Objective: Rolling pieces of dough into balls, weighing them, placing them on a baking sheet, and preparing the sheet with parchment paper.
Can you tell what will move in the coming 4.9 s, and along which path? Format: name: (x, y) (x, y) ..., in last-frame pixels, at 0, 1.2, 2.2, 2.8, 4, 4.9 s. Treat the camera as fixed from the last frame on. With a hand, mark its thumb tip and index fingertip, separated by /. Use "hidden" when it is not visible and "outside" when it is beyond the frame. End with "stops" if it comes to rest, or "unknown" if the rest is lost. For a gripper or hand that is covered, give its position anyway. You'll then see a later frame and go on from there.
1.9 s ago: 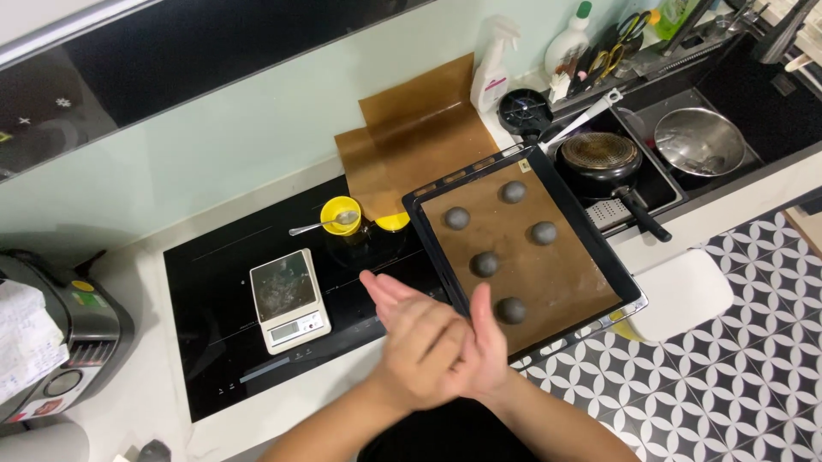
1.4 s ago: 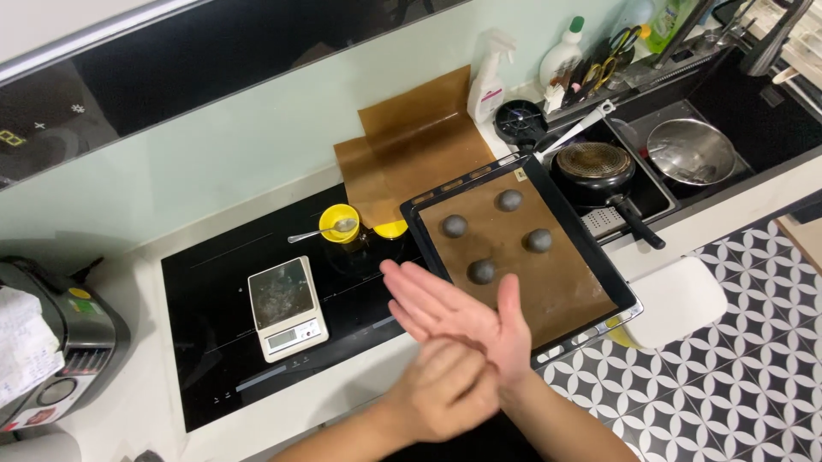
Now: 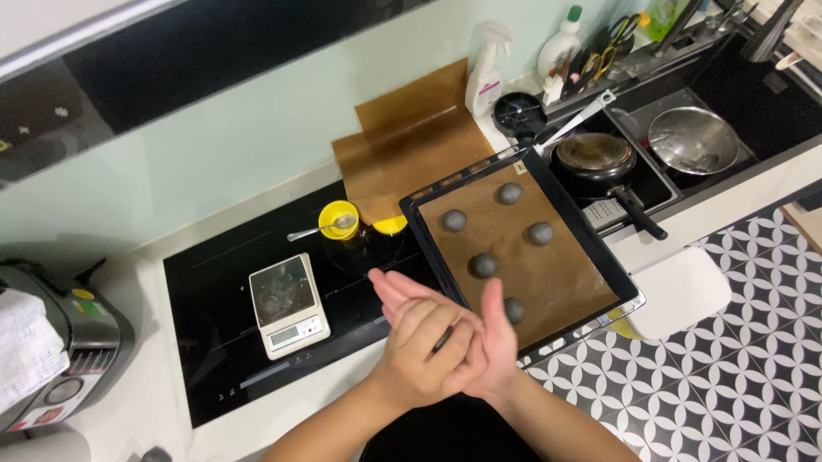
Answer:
dark gray dough ball: (442, 340) (454, 357) (445, 343) (448, 345) (459, 334) (493, 338)
left hand: (485, 364)/(477, 342) (487, 364)/(482, 349) (483, 358)/(478, 336) (484, 356)/(476, 337) (477, 351)/(456, 306) (496, 352)/(487, 324)
right hand: (504, 274)/(392, 275) (513, 267)/(396, 273) (504, 271)/(393, 276) (507, 267)/(395, 274) (497, 260)/(400, 271) (540, 270)/(440, 265)

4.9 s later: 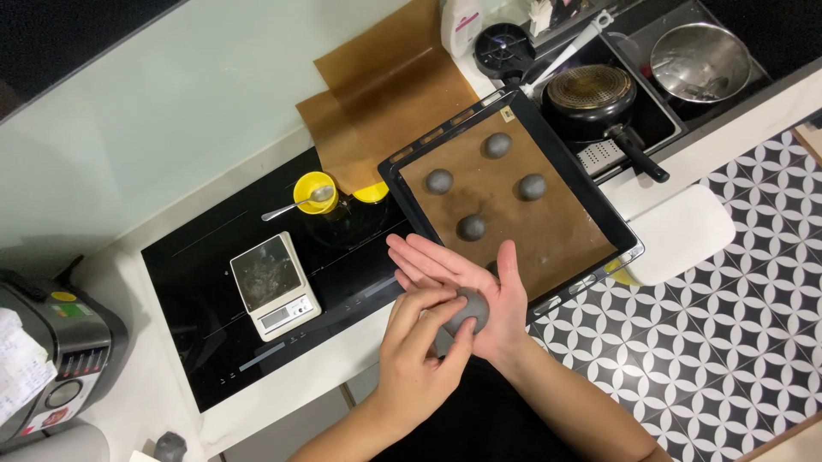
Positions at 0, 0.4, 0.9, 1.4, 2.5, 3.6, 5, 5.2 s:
dark gray dough ball: (467, 312) (459, 318) (447, 326) (435, 335) hidden hidden (418, 326) (424, 347)
left hand: (471, 326)/(460, 299) (473, 337)/(471, 315) (474, 325)/(462, 313) (470, 339)/(462, 321) (475, 339)/(466, 316) (469, 347)/(461, 327) (456, 336)/(449, 319) (453, 346)/(446, 325)
right hand: (516, 236)/(410, 239) (484, 240)/(376, 260) (480, 243)/(365, 260) (497, 240)/(373, 256) (479, 241)/(360, 261) (489, 235)/(368, 253) (468, 250)/(347, 269) (474, 243)/(352, 262)

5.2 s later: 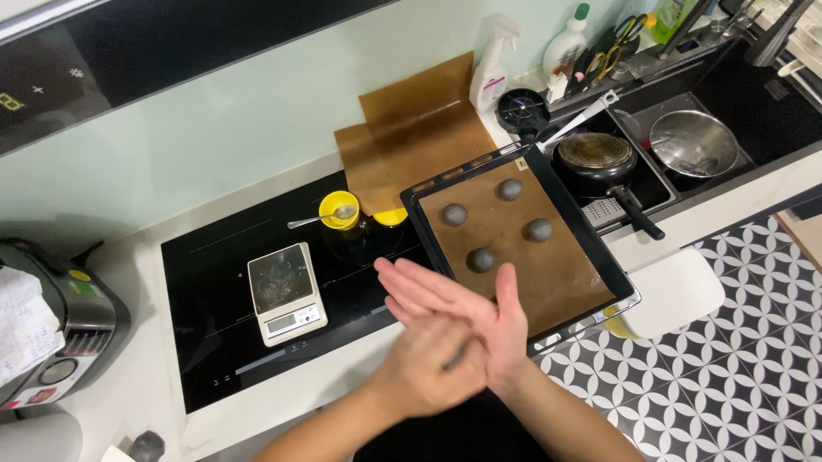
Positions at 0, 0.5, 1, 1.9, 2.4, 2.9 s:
dark gray dough ball: (456, 354) (452, 343) (449, 332) (453, 341) (495, 321) (584, 322)
left hand: (481, 357)/(478, 336) (490, 366)/(483, 344) (488, 356)/(482, 333) (487, 349)/(481, 331) (494, 365)/(485, 297) (559, 345)/(563, 322)
right hand: (514, 260)/(394, 267) (506, 261)/(388, 269) (502, 266)/(393, 272) (504, 257)/(393, 270) (522, 256)/(429, 265) (589, 304)/(530, 306)

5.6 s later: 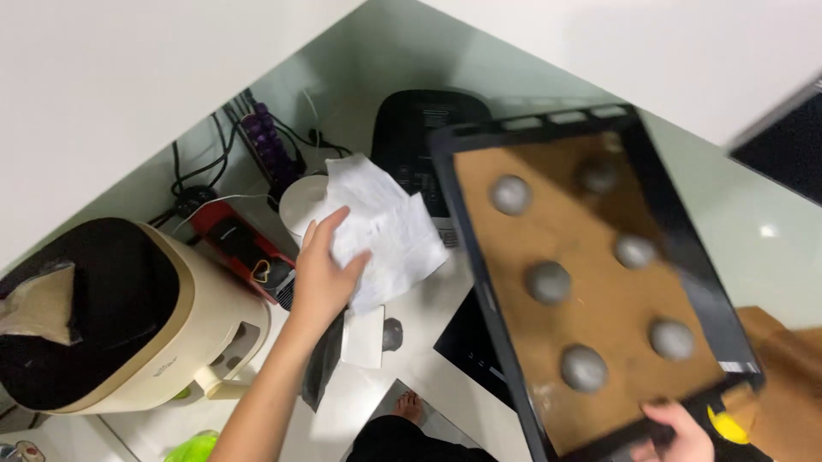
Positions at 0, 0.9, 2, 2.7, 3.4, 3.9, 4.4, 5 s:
black lined baking tray with dough balls: hidden (461, 171) (472, 192) stops
white paper with handwriting: (376, 234) (390, 355) (416, 450) outside outside hidden hidden hidden
green spray bottle: hidden hidden outside outside outside outside outside (417, 351)
left hand: (364, 253)/(344, 208) (372, 378)/(370, 363) (395, 430)/(399, 418) outside/(395, 461) (437, 454)/(421, 459) outside (186, 456)/(170, 439) (454, 304)/(456, 300)

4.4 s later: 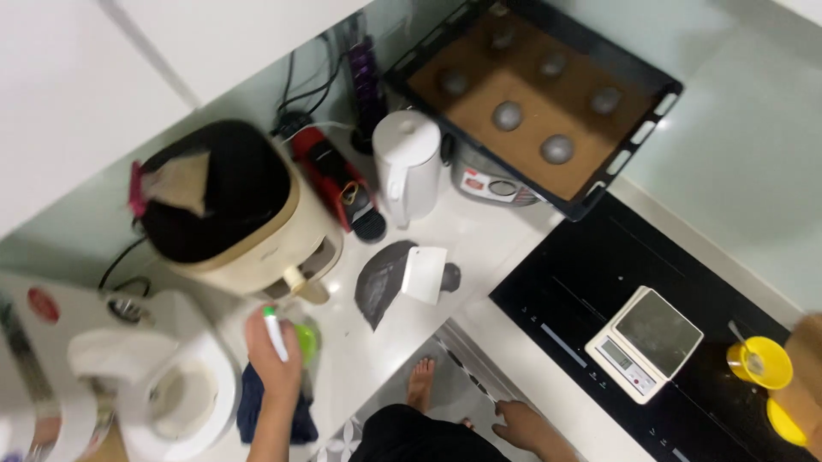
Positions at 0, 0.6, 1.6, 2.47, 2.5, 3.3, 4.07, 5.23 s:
green spray bottle: (297, 341) (491, 241) (462, 211) (449, 131) (451, 127) (525, 152) (440, 205) hidden
left hand: (287, 321)/(274, 305) (533, 190)/(533, 189) (501, 152)/(498, 150) (483, 75)/(482, 76) (485, 71)/(484, 73) (583, 103)/(582, 111) (459, 151)/(462, 135) (408, 348)/(401, 338)
right hand: (501, 421)/(502, 409) (549, 388)/(559, 397) (551, 372)/(564, 380) (551, 372)/(565, 379) (551, 372)/(565, 380) (549, 368)/(562, 377) (552, 371)/(567, 379) (526, 367)/(531, 374)

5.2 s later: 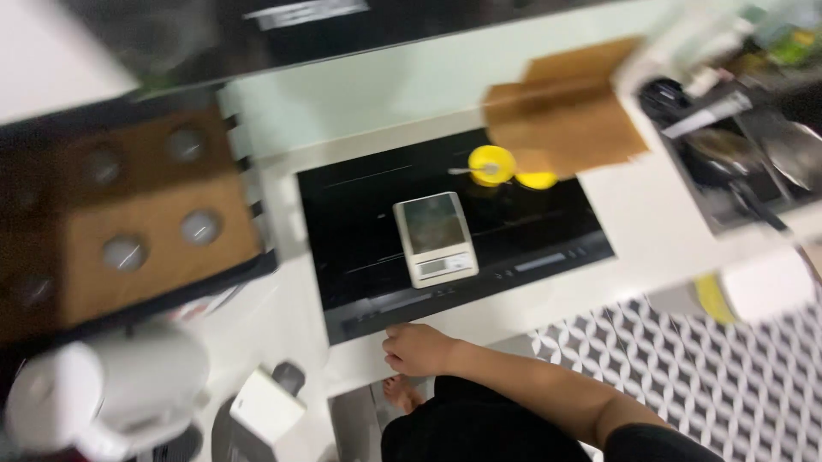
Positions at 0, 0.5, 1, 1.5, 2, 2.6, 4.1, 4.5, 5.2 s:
brown baking liner sheet: (584, 109) (584, 109) (596, 120) (695, 206) (685, 204) (674, 185) (749, 181) stops
brown baking liner sheet: (514, 126) (514, 126) (500, 147) (547, 134) (556, 124) hidden (614, 201) (611, 214) (525, 229)
round yellow lid: (536, 178) (536, 178) (536, 178) (536, 178) (536, 178) (536, 178) (534, 169) (504, 179) hidden
left hand: (341, 427)/(329, 429) (481, 296)/(470, 300) (553, 198)/(544, 166) (570, 173)/(569, 148) (557, 113)/(555, 105) (574, 69)/(573, 65) (553, 180)/(548, 139) (519, 193)/(517, 160) (483, 156)/(475, 132)
right hand: (391, 360)/(400, 357) (564, 224)/(567, 218) (605, 163)/(603, 160) (687, 274)/(685, 261) (654, 247)/(672, 208) (637, 231)/(644, 192) (714, 203)/(712, 173) (709, 225)/(701, 199) (616, 240)/(607, 211)

